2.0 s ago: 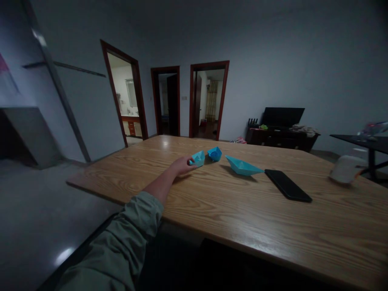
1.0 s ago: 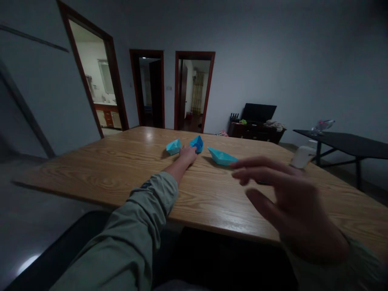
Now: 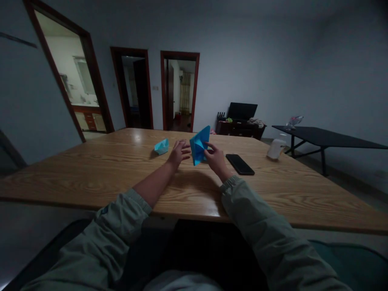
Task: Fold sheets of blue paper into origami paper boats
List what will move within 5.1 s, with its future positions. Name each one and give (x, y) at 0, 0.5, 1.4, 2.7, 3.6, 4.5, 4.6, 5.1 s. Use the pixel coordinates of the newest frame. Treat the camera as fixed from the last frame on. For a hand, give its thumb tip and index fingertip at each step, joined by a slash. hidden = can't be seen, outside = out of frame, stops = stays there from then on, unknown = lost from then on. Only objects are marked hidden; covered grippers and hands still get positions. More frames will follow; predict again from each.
left hand: (184, 142)/(187, 140) (193, 145)/(193, 146) (192, 146)/(191, 144) (192, 145)/(192, 142) (186, 139)/(182, 139) (192, 146)/(192, 146) (192, 147)/(193, 147) (193, 148)/(190, 149)
right hand: (204, 150)/(203, 144) (199, 152)/(194, 150) (198, 153)/(196, 151) (199, 153)/(202, 149) (202, 146)/(201, 149) (201, 151)/(200, 151) stops

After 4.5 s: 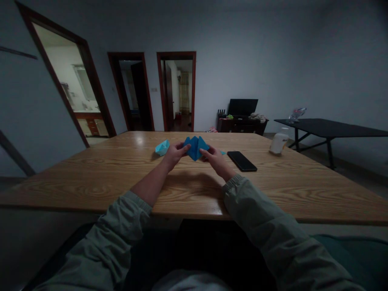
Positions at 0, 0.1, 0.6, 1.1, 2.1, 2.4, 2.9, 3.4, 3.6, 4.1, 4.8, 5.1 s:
left hand: (191, 145)/(191, 145) (191, 146)/(192, 146) (192, 147)/(190, 148) (195, 149)/(193, 151) (195, 151)/(196, 152) (195, 149)/(192, 150) (198, 154)/(196, 149) (191, 152)/(191, 143) (187, 149)/(187, 144) (185, 143)/(186, 141) (196, 149)/(192, 145) (195, 148)/(192, 147)
right hand: (200, 150)/(200, 149) (201, 150)/(201, 152) (200, 152)/(201, 152) (199, 151)/(199, 154) (202, 148)/(202, 151) (199, 154)/(201, 143) (195, 158)/(195, 144) (204, 153)/(201, 143) (205, 154)/(200, 144) (193, 157)/(192, 154) (197, 152)/(199, 143) (197, 151)/(201, 143)

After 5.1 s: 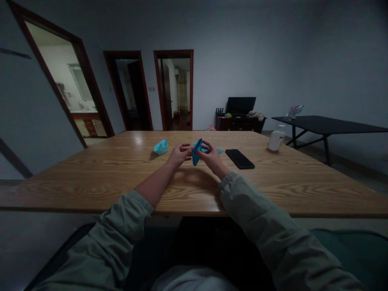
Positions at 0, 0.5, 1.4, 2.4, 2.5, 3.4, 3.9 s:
bright blue origami paper: (196, 151) (195, 148) (192, 148) (190, 165) (190, 165) (193, 160) (192, 150)
left hand: (194, 147)/(190, 146) (193, 149)/(188, 144) (180, 148)/(179, 145) (178, 170)/(179, 165) (177, 170)/(179, 164) (176, 161)/(180, 158) (179, 149)/(176, 152)
right hand: (196, 150)/(199, 142) (199, 148)/(204, 140) (209, 150)/(205, 143) (202, 170)/(201, 165) (202, 170)/(202, 163) (208, 157)/(209, 157) (209, 145)/(211, 149)

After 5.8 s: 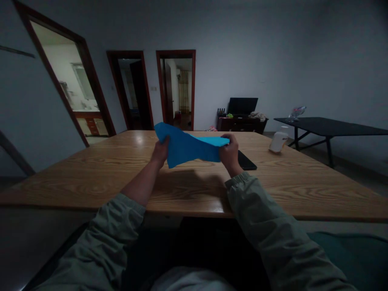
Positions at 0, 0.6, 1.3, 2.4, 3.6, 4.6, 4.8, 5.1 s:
bright blue origami paper: (191, 148) (192, 161) (187, 175) (182, 182) (182, 188) (184, 192) (189, 190) (192, 188)
left hand: (169, 136)/(171, 139) (167, 146)/(166, 144) (164, 154)/(163, 154) (178, 150)/(177, 148) (173, 160)/(175, 159) (174, 163)/(175, 163) (186, 164)/(186, 161) (190, 169)/(189, 161)
right hand: (222, 141)/(221, 138) (217, 148)/(218, 148) (210, 161)/(211, 159) (208, 160)/(212, 163) (207, 165)/(207, 163) unknown

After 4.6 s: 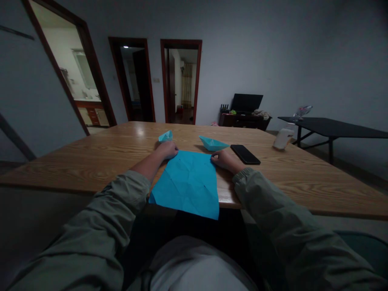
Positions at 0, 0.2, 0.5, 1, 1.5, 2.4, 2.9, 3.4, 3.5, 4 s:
light blue paper boat: (166, 137) (166, 137) (166, 137) (166, 137) (166, 137) (172, 137) (197, 140) (199, 137) stops
bright blue origami paper: (189, 180) (195, 178) (197, 177) (194, 174) (195, 170) (193, 167) stops
left hand: (178, 153)/(179, 153) (190, 154)/(191, 151) (195, 160)/(193, 152) (194, 149)/(192, 144) (198, 155)/(196, 150) (169, 139)/(166, 138) (186, 138)/(186, 130) (192, 137)/(192, 129) (190, 135)/(191, 127) (194, 138)/(194, 132)

